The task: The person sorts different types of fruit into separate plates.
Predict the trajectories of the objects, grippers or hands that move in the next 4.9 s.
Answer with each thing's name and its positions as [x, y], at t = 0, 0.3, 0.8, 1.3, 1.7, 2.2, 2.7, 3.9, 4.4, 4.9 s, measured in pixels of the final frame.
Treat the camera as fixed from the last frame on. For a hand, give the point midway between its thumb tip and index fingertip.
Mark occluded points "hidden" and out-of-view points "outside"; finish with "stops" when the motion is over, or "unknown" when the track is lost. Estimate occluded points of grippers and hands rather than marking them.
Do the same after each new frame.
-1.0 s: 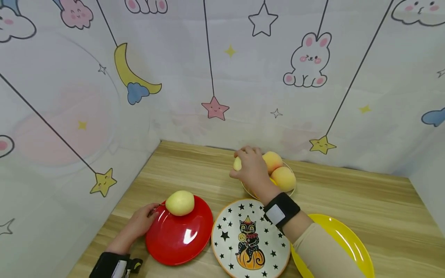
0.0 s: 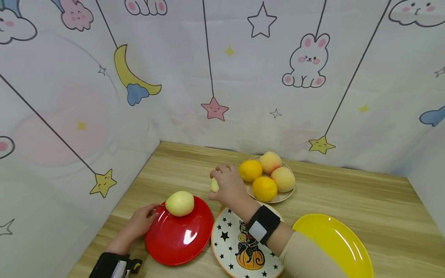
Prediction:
pale yellow pear: [218, 184] [212, 189] [205, 198] [201, 204] [197, 209] [193, 215] [191, 220] [191, 218] [191, 214] [196, 214]
right hand: [208, 183] [203, 189] [196, 197] [192, 203] [189, 207] [184, 214] [182, 222] [179, 218] [179, 205] [201, 187]

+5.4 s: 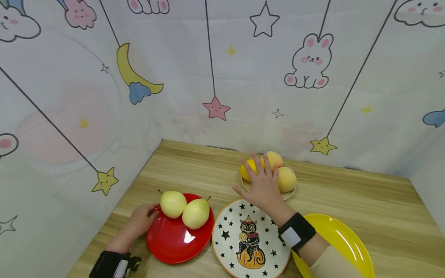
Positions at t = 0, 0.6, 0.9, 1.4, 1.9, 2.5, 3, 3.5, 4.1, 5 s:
left hand: [157, 208] [159, 183] [195, 186] [231, 206] [231, 209] [229, 208] [229, 207] [229, 207] [226, 205] [226, 206]
right hand: [233, 172] [248, 173] unknown

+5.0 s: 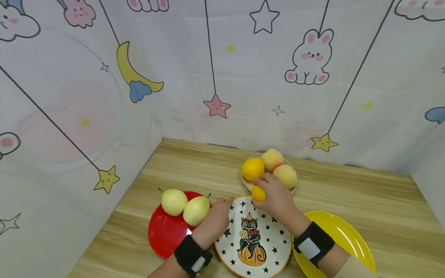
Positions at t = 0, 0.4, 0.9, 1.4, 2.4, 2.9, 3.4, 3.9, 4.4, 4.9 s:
yellow lemon: [261, 192] [257, 199] [253, 207] [250, 212] [254, 217] [255, 219] [255, 221] [257, 220] [259, 225] [259, 225]
right hand: [249, 190] [245, 197] [242, 205] [239, 211] [242, 214] [244, 219] [245, 222] [244, 218] [237, 204] [236, 176]

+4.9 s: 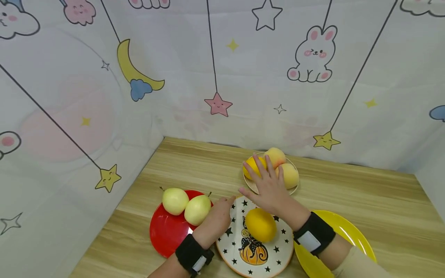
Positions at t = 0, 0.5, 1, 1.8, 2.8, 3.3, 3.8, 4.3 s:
right hand: [238, 175] [237, 163] [238, 158] [235, 160] [236, 162] [237, 164] [239, 167] [239, 171]

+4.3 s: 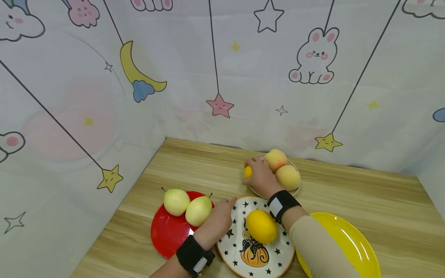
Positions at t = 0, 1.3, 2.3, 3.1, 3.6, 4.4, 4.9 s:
yellow lemon: [262, 226] [262, 226] [262, 226] [262, 226] [254, 228] [246, 236] [245, 238]
yellow lemon: [250, 171] [256, 179] [270, 196] [282, 215] [276, 222] [268, 228] [266, 230]
right hand: [240, 172] [245, 179] [258, 196] [269, 216] [263, 222] [255, 230] [252, 231]

